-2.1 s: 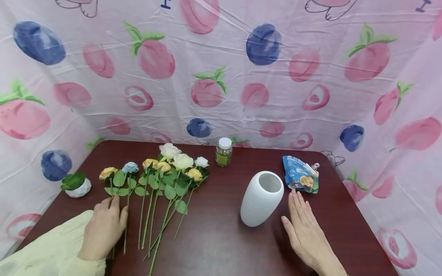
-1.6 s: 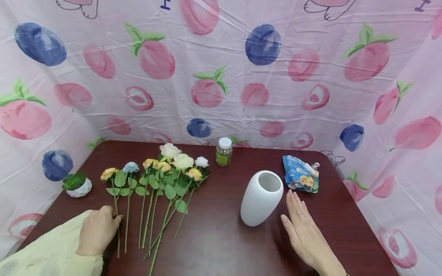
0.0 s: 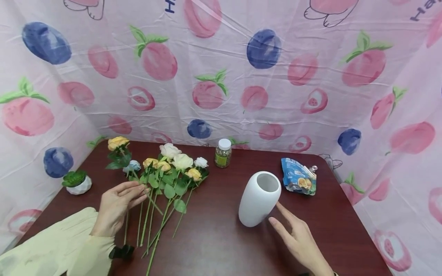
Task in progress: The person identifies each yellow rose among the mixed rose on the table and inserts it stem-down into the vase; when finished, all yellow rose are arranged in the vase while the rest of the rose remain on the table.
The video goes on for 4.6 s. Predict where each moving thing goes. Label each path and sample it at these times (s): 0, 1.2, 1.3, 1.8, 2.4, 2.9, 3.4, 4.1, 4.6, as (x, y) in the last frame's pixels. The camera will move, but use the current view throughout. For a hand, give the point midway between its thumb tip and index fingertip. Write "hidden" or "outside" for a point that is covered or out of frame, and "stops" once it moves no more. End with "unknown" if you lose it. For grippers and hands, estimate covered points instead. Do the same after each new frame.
yellow rose: (118, 143) (187, 101) (195, 98) (228, 89) (279, 98) (288, 111) (280, 116) (289, 177) (289, 177)
left hand: (146, 184) (212, 148) (220, 146) (250, 142) (270, 162) (272, 171) (275, 168) (257, 166) (180, 172)
right hand: (276, 208) (266, 207) stops

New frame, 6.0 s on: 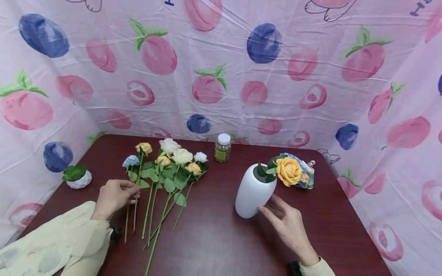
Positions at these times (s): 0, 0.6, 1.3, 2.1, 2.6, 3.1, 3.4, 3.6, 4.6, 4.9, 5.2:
yellow rose: (144, 149) (144, 124) (195, 95) (262, 75) (285, 88) (290, 103) (293, 109) (292, 119) (268, 146) stops
left hand: (143, 189) (153, 169) (202, 147) (261, 133) (274, 144) (273, 157) (276, 156) (274, 160) (254, 163) (211, 167) (168, 182)

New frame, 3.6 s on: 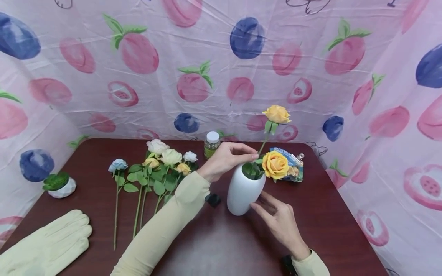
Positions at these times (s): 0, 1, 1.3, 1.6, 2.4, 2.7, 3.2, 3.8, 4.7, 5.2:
yellow rose: (277, 114) (253, 143) stops
yellow rose: (151, 163) (151, 163) (151, 163) (151, 163) (149, 161) (153, 153) (168, 122) (208, 87) (221, 60) (243, 91)
left hand: (262, 156) (242, 160) (200, 166) (156, 184) (150, 199) (149, 190) (170, 164) (211, 139) (240, 120) (249, 146)

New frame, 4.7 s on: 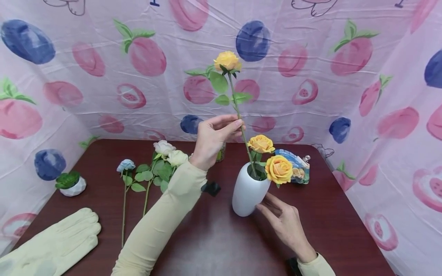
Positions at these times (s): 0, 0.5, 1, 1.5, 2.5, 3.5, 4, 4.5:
yellow rose: (227, 62) (248, 93) (246, 108) (250, 118) (252, 135) stops
yellow rose: (188, 169) (188, 169) (188, 169) (188, 169) (188, 169) (191, 168) (194, 128) (201, 72)
left hand: (245, 121) (254, 147) (255, 157) (254, 160) (193, 184) (179, 197) (195, 167) (222, 124)

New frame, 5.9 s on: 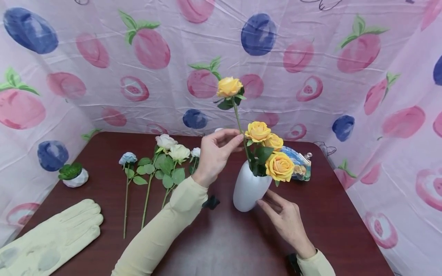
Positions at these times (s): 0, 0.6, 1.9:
yellow rose: (229, 87) (244, 118) (247, 142)
left hand: (248, 136) (253, 159) (254, 164)

